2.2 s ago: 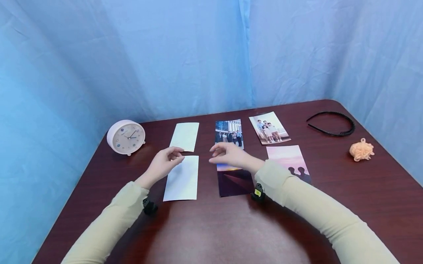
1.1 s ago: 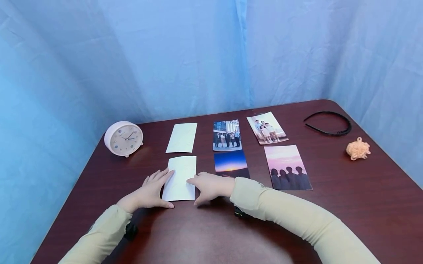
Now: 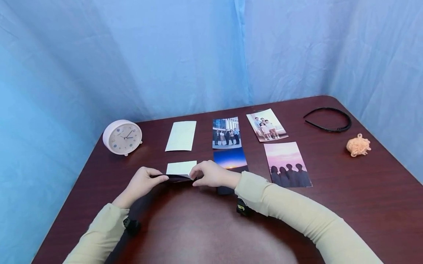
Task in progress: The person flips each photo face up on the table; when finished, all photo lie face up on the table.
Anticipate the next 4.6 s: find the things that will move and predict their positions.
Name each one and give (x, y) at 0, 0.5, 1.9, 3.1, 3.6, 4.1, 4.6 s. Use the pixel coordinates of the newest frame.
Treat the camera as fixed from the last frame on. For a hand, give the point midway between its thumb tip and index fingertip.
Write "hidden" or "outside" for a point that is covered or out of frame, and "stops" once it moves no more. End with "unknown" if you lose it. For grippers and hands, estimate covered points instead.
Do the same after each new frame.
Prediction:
steak photo: (180, 172) (176, 164) (190, 144) (184, 165) (186, 169) (188, 167) (191, 155)
left hand: (171, 179) (167, 162) (177, 160) (163, 162) (173, 149) (172, 145) (174, 151)
right hand: (194, 181) (195, 166) (211, 149) (210, 146) (203, 160) (204, 161) (208, 154)

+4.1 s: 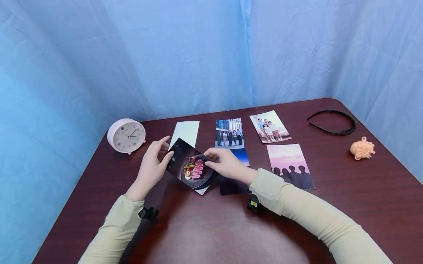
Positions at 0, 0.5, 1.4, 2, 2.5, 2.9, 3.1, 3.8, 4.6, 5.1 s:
steak photo: (191, 166) (194, 154) (188, 167) (185, 175) stops
left hand: (175, 144) (177, 150) (176, 160) (178, 166) (178, 168) (177, 168) (177, 168) (172, 159) (173, 142) (176, 141)
right hand: (207, 161) (211, 154) (205, 162) (204, 171) (204, 173) (204, 174) (204, 175) (206, 167) (210, 142) (202, 141)

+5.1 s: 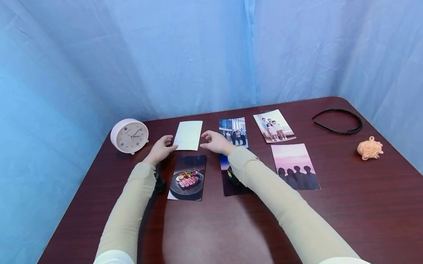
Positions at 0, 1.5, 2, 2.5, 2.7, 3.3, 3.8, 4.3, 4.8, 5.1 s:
ramen photo: (188, 136) (190, 136) (190, 137) (186, 139) (187, 134) (191, 123) (190, 124) (189, 129) (191, 136) (195, 148)
right hand: (205, 141) (199, 148) (200, 147) (202, 139) (204, 134) (211, 125) (211, 130) (213, 133) (223, 127) (226, 128)

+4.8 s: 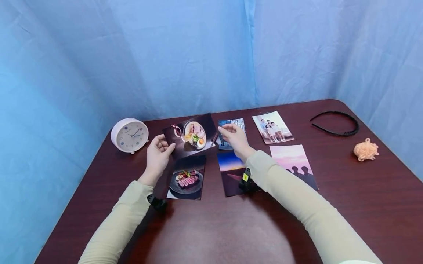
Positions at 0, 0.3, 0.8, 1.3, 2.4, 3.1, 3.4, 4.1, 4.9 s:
ramen photo: (191, 136) (195, 147) (193, 169) (197, 175) (198, 164) (201, 144) (205, 136) (203, 133) (195, 132)
left hand: (176, 139) (177, 142) (180, 154) (186, 156) (176, 138) (186, 145) (192, 149) (192, 152) (187, 150)
right hand: (223, 128) (225, 129) (216, 147) (211, 164) (214, 159) (219, 145) (220, 140) (218, 136) (213, 147)

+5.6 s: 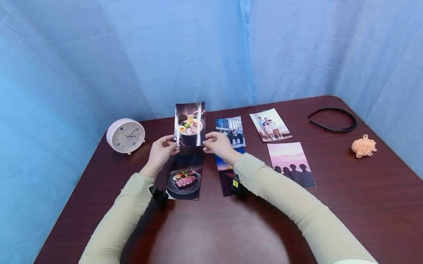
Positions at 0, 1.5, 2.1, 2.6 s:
ramen photo: (190, 125) (192, 133) stops

